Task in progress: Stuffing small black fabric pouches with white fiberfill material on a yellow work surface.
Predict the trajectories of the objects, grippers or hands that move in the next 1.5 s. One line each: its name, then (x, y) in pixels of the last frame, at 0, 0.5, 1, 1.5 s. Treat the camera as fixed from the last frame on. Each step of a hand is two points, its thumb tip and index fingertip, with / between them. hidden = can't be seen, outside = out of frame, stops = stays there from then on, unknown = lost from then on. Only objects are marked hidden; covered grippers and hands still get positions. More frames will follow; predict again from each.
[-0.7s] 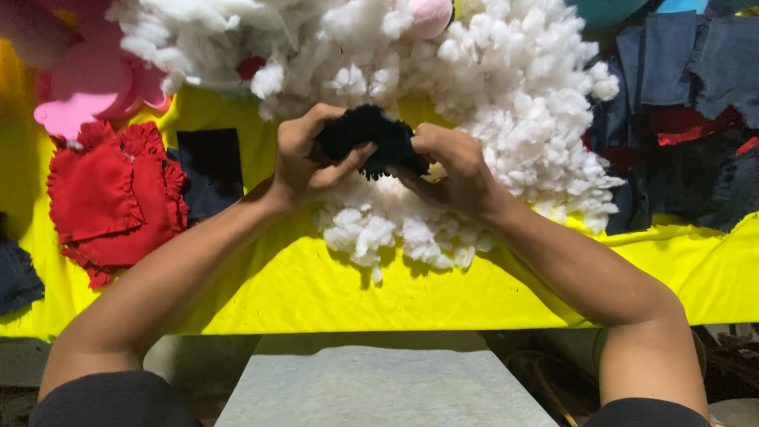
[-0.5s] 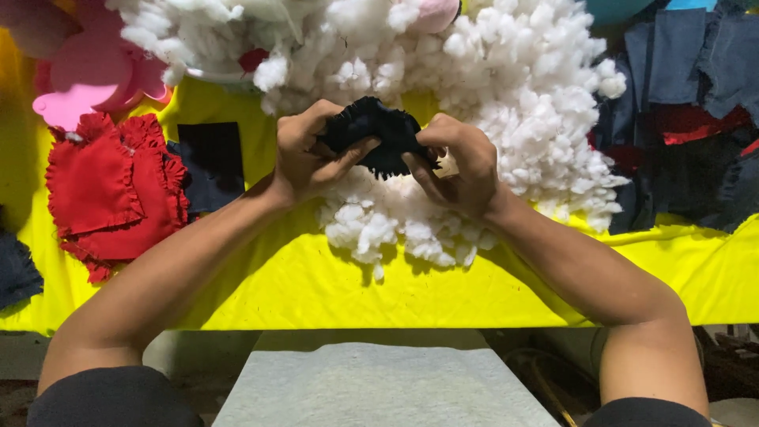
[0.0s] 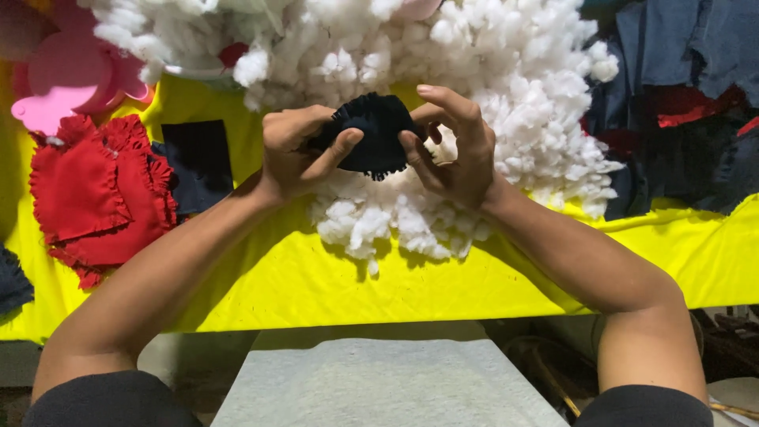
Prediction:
small black fringed fabric pouch: (371, 134) (374, 130) (398, 95) hidden
left hand: (355, 127)/(351, 130) (358, 126)/(349, 101) (368, 134)/(342, 92) (375, 131)/(360, 93)
right hand: (407, 130)/(424, 88) (386, 147)/(379, 147) (422, 117)/(421, 105) (728, 10)/outside

